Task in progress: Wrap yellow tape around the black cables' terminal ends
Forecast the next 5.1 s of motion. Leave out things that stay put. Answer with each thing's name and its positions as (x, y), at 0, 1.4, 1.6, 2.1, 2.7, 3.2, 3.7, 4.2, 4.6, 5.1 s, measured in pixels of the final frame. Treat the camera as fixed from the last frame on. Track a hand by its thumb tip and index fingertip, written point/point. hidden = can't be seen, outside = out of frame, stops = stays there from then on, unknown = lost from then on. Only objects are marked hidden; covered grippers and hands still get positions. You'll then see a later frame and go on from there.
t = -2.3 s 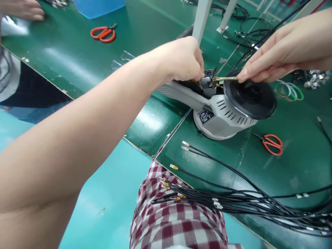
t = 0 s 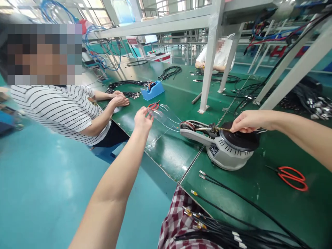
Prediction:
clear plastic dispenser cover: (164, 119) (209, 124) stops
strip of yellow tape: (224, 129) (232, 131) (235, 130) (234, 141) stops
left hand: (149, 105)/(149, 106) (197, 150)/(199, 149) (198, 151)/(199, 150) (192, 151)/(193, 151) (186, 149)/(187, 150) stops
right hand: (231, 132)/(240, 132) (231, 132)/(238, 134) (234, 130)/(237, 133) (262, 127)/(261, 127) (264, 156)/(264, 154) stops

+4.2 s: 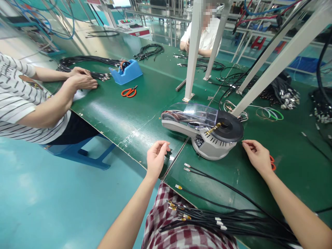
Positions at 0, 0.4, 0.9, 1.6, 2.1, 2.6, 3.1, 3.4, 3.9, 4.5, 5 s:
clear plastic dispenser cover: (195, 113) (195, 113) (195, 113) (195, 113) (195, 113) (195, 113) (193, 109) (191, 106) (145, 97) (145, 112) (147, 116)
left hand: (167, 144)/(170, 145) (168, 144)/(170, 145) (168, 144)/(170, 145) (168, 144)/(170, 145) (169, 144)/(171, 146) (171, 137)/(171, 134) (190, 117)/(193, 100) (184, 111)/(187, 96) (134, 93)/(149, 94) (141, 113)/(146, 122) (162, 120)/(161, 121)

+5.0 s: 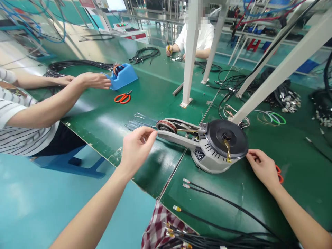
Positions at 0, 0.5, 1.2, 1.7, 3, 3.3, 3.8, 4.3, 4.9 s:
left hand: (157, 133)/(156, 134) (190, 134)/(191, 133) (197, 136)/(206, 130) (197, 135)/(203, 131) (208, 175)/(207, 180) (203, 172)/(201, 177) (204, 174)/(203, 177) (206, 177)/(207, 179) (207, 179)/(206, 182)
right hand: (247, 155)/(247, 153) (247, 155)/(247, 153) (247, 155)/(246, 153) (247, 154)/(246, 153) (219, 172)/(236, 142) stops

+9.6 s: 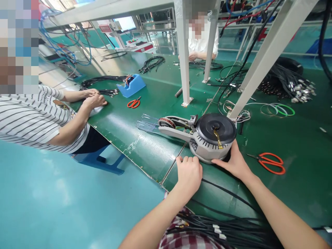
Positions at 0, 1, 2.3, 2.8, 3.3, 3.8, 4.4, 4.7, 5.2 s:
strip of yellow tape: (218, 139) (218, 139) (218, 139) (218, 139) (218, 139) (222, 142) (213, 203) (211, 202) (212, 207)
left hand: (199, 164)/(199, 167) (200, 165)/(201, 168) (199, 164)/(199, 167) (198, 166)/(198, 168) (198, 166)/(192, 170) (194, 162)/(187, 171) (195, 185)/(202, 185) (209, 200)/(210, 199) (211, 200)/(211, 195)

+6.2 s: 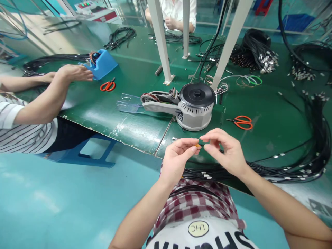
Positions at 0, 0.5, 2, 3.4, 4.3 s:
left hand: (198, 148)/(198, 142) (198, 147)/(198, 148) (177, 129)/(179, 130) (184, 132)/(181, 135) (190, 134)/(189, 136)
right hand: (205, 146)/(202, 141) (203, 151)/(198, 148) (236, 96)/(234, 96) (213, 111)/(212, 103) (196, 125)/(207, 102)

